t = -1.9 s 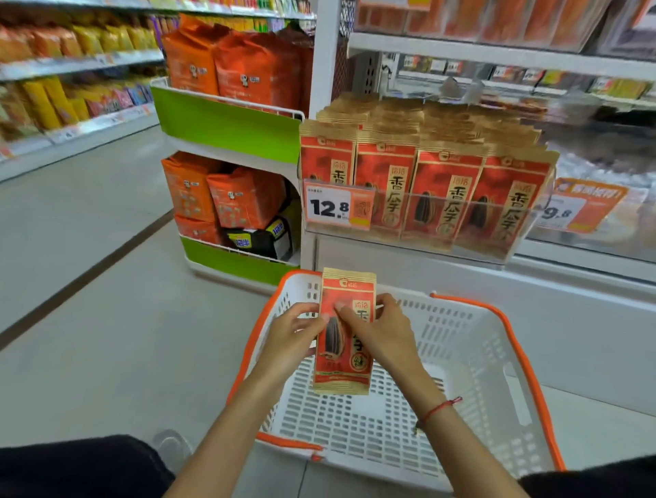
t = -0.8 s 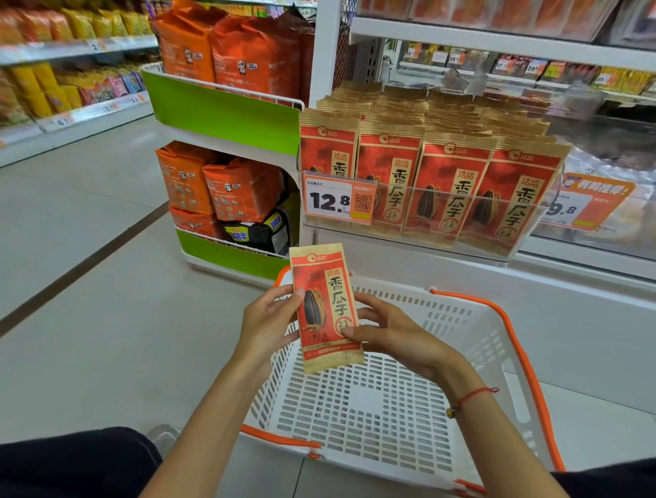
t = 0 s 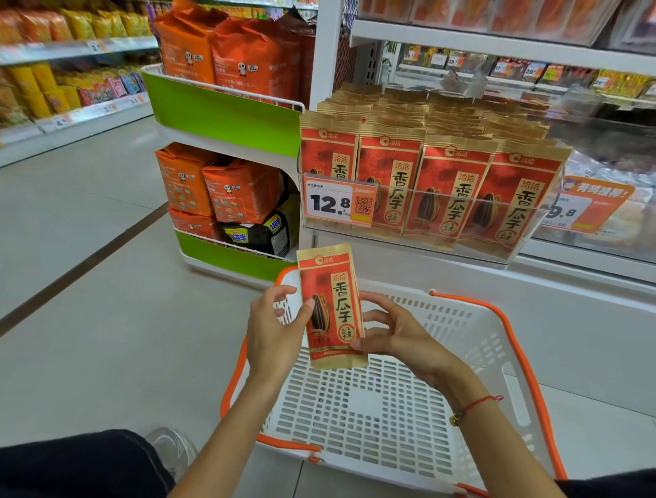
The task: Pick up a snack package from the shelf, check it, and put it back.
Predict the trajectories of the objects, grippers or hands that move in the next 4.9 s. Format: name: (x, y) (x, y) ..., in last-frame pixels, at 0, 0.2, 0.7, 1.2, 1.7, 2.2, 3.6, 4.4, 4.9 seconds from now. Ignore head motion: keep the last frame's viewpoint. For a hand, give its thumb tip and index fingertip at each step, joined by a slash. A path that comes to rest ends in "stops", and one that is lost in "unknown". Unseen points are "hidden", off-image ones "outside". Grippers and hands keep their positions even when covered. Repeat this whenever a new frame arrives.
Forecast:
red and tan sunflower seed packet: (332, 306) (331, 292) (331, 315) (340, 315) (349, 326) (335, 313) (344, 315) (312, 290) (313, 254)
left hand: (310, 294)/(299, 288) (333, 286)/(324, 275) (341, 302)/(349, 296) (322, 303)/(329, 298) (322, 313)/(331, 309) (309, 300)/(321, 301) (341, 311)/(333, 311) (303, 291)/(292, 287) (304, 262)/(292, 261)
right hand: (349, 344)/(348, 297) (334, 332)/(345, 282) (320, 355)/(338, 304) (358, 299)/(370, 297) (370, 287)/(375, 294) (350, 310)/(355, 278) (334, 337)/(352, 297) (332, 287)/(318, 288) (329, 264)/(337, 244)

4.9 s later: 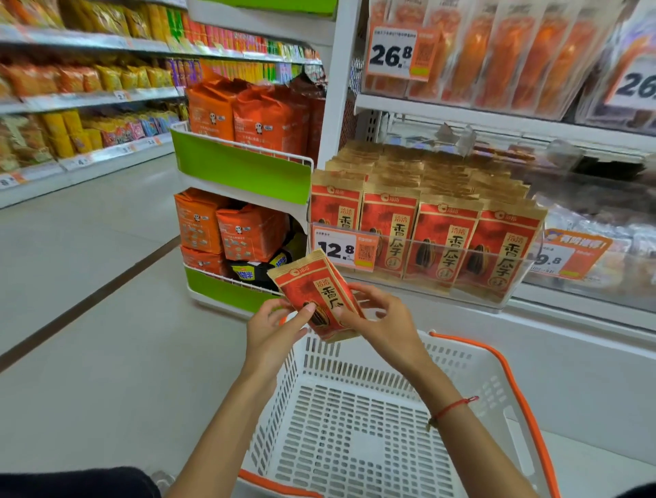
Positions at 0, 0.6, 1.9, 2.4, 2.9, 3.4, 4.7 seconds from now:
red and tan sunflower seed packet: (320, 296) (332, 159) (339, 142) (343, 169) (341, 181) hidden hidden
red and tan sunflower seed packet: hidden hidden hidden hidden hidden (347, 166) (348, 128)
left hand: (311, 303)/(299, 302) (312, 173)/(303, 164) (321, 137)/(318, 130) (322, 150)/(324, 148) (326, 148)/(328, 165) (320, 144)/(330, 162) (332, 114)/(329, 94)
right hand: (335, 306)/(342, 287) (348, 162)/(357, 141) (345, 160)/(364, 150) (349, 171)/(360, 168) (353, 169)/(357, 169) (354, 161)/(361, 159) (370, 110)/(367, 107)

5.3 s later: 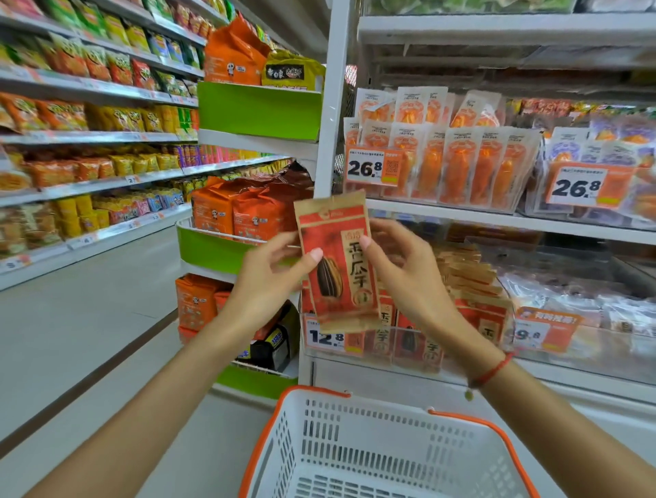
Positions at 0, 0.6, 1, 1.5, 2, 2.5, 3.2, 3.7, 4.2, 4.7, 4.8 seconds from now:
red and tan sunflower seed packet: (339, 263) (349, 392) (355, 394) (354, 373) (337, 346) (349, 365) (335, 392) (347, 392) (353, 367) stops
left hand: (322, 246)/(321, 229) (336, 366)/(338, 352) (345, 382)/(345, 373) (344, 367)/(340, 356) (323, 345)/(324, 339) (334, 361)/(328, 347) (355, 374)/(356, 362) (348, 383)/(358, 366) (337, 366)/(336, 355) stops
right hand: (362, 236)/(354, 221) (344, 367)/(347, 364) (354, 353)/(355, 366) (364, 362)/(363, 356) (363, 404)/(354, 363) (357, 385)/(352, 354) (325, 428)/(340, 373) (360, 352)/(364, 360) (373, 343)/(373, 341) stops

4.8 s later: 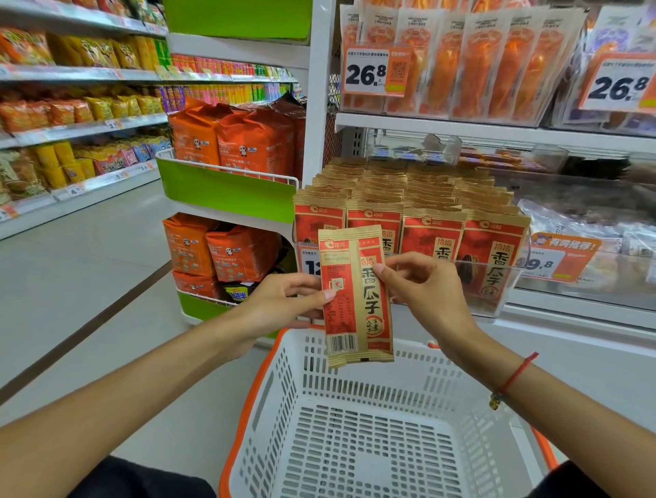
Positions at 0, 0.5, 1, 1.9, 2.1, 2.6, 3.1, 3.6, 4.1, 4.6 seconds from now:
red and tan sunflower seed packet: (356, 296) (332, 271) (348, 285) (356, 285) (339, 264) (305, 103) (300, 142) (330, 169) (326, 184) hidden
left hand: (336, 290)/(336, 285) (311, 271)/(313, 269) (341, 294)/(329, 288) (338, 271)/(348, 264) (319, 254)/(322, 243) (294, 113)/(297, 100) (287, 150)/(281, 143) (306, 157)/(309, 148) (309, 161)/(318, 166) (307, 165)/(319, 175)
right hand: (376, 264)/(377, 264) (361, 305)/(355, 264) (332, 327)/(360, 258) (372, 293)/(341, 287) (368, 275)/(356, 280) (338, 114)/(329, 104) (321, 157)/(319, 152) (326, 155)/(329, 149) (328, 189)/(335, 176) (335, 176)/(341, 174)

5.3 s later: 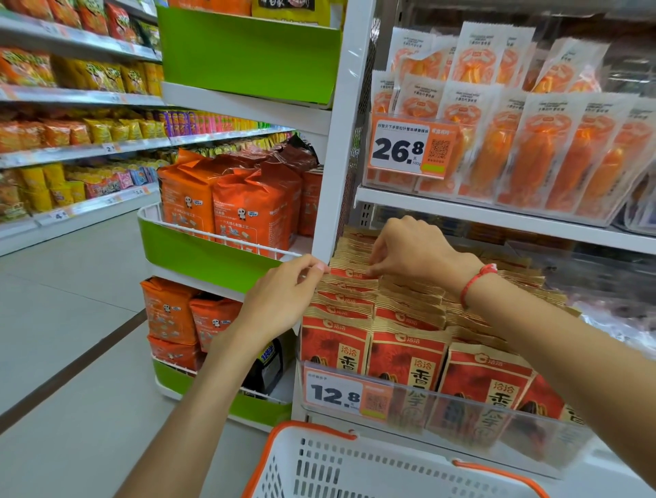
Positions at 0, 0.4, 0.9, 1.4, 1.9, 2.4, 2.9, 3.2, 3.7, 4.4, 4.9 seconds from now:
red and tan sunflower seed packet: (353, 273) (351, 267) (352, 261) (361, 221) (388, 377) outside outside (365, 465) (362, 429) (377, 466) (381, 469)
left hand: (320, 260)/(331, 267) (312, 257)/(318, 249) (338, 256)/(330, 250) (356, 228)/(348, 202) (366, 361)/(352, 324) (353, 452)/(346, 434) (346, 476)/(344, 453) (343, 459)/(341, 436) (335, 419)/(345, 412) (343, 449)/(339, 413) (375, 462)/(364, 434)
right hand: (359, 271)/(369, 264) (363, 261)/(370, 264) (363, 251)/(370, 251) (388, 205)/(377, 196) (415, 318)/(401, 302) (359, 449)/(362, 426) (377, 412)/(370, 449) (375, 436)/(366, 449) outside/(378, 424) outside/(361, 449) outside/(389, 456)

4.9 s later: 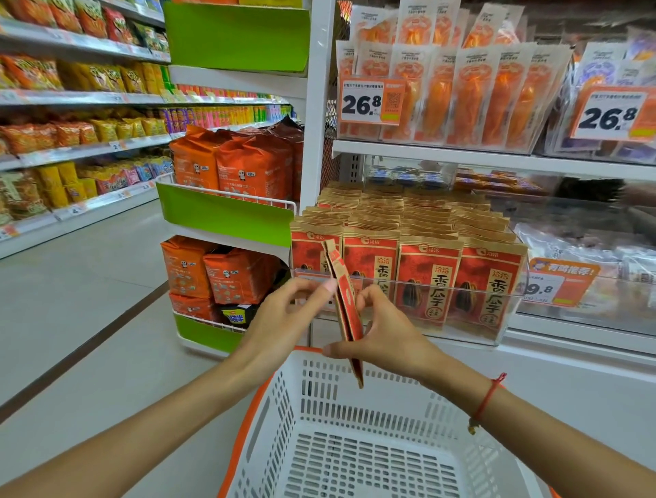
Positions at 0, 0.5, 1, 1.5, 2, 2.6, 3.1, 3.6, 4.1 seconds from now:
red and tan sunflower seed packet: (345, 309) (329, 305) (329, 328) (336, 327) (315, 297) (314, 298) (329, 295) (325, 260) (304, 140)
left hand: (334, 286)/(333, 286) (308, 305)/(313, 289) (306, 320)/(311, 302) (315, 320)/(317, 302) (292, 299)/(291, 282) (301, 309)/(294, 300) (309, 281)/(309, 265) (304, 250)/(302, 224) (293, 151)/(280, 135)
right hand: (321, 351)/(356, 314) (332, 323)/(350, 276) (348, 288)/(354, 313) (354, 282)/(364, 312) (343, 317)/(336, 273) (324, 335)/(336, 274) (331, 334)/(327, 278) (339, 278)/(326, 257) (340, 141)/(333, 132)

